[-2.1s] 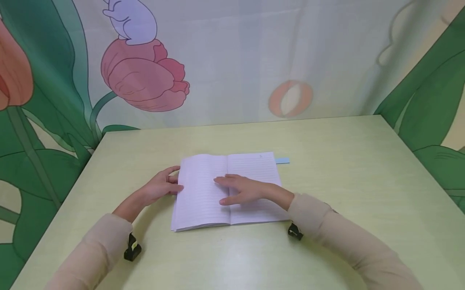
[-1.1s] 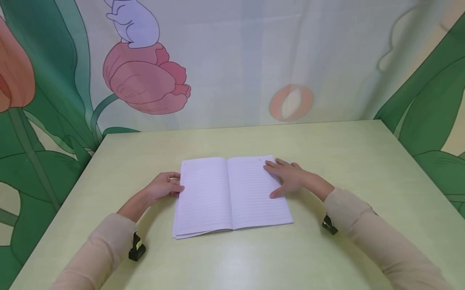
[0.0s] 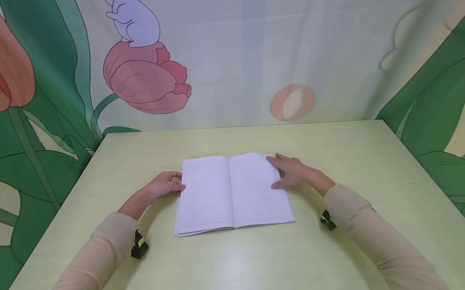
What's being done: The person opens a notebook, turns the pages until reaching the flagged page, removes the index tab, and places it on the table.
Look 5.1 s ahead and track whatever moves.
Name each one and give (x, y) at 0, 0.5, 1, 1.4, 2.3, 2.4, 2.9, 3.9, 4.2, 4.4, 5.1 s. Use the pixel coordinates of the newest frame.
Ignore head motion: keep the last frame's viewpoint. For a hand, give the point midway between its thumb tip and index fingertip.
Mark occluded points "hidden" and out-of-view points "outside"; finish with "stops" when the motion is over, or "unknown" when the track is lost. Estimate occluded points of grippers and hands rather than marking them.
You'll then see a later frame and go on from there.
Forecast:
right hand: (266, 168) (253, 158) (229, 176) (225, 193) (257, 170) (263, 167) (268, 167) (264, 167) (255, 164) (249, 164) (224, 191)

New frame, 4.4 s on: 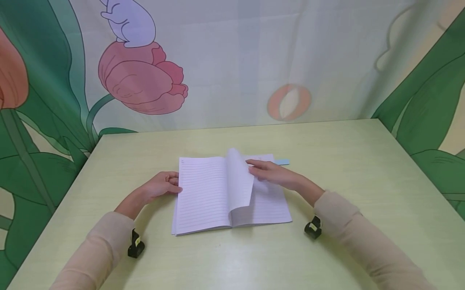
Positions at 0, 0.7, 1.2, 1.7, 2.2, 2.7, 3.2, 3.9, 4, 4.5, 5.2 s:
right hand: (246, 164) (221, 191) (229, 184) (259, 166) (265, 165) (264, 164) (247, 164) (222, 186) (221, 189) (225, 193) unknown

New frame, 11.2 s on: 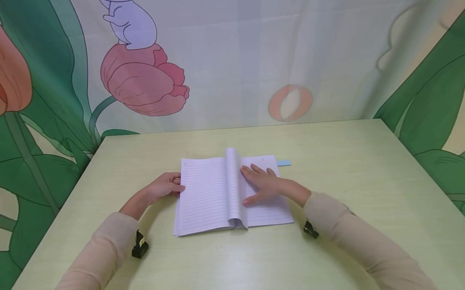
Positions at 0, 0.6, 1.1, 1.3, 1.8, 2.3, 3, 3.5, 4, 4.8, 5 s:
left hand: (192, 181) (190, 173) (189, 170) (193, 175) (192, 180) stops
right hand: (242, 181) (229, 183) (220, 193) (220, 194) (233, 191) (252, 187) unknown

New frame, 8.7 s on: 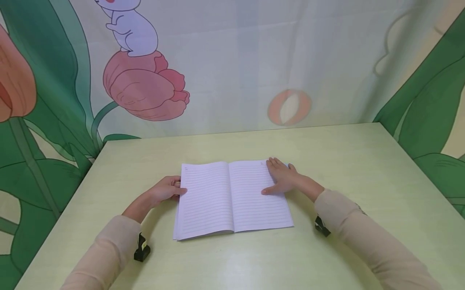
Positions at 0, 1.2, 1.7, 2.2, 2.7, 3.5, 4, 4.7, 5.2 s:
right hand: (262, 172) (260, 174) (254, 176) (240, 176) (225, 191) (224, 203) (240, 201) (271, 193) (269, 193)

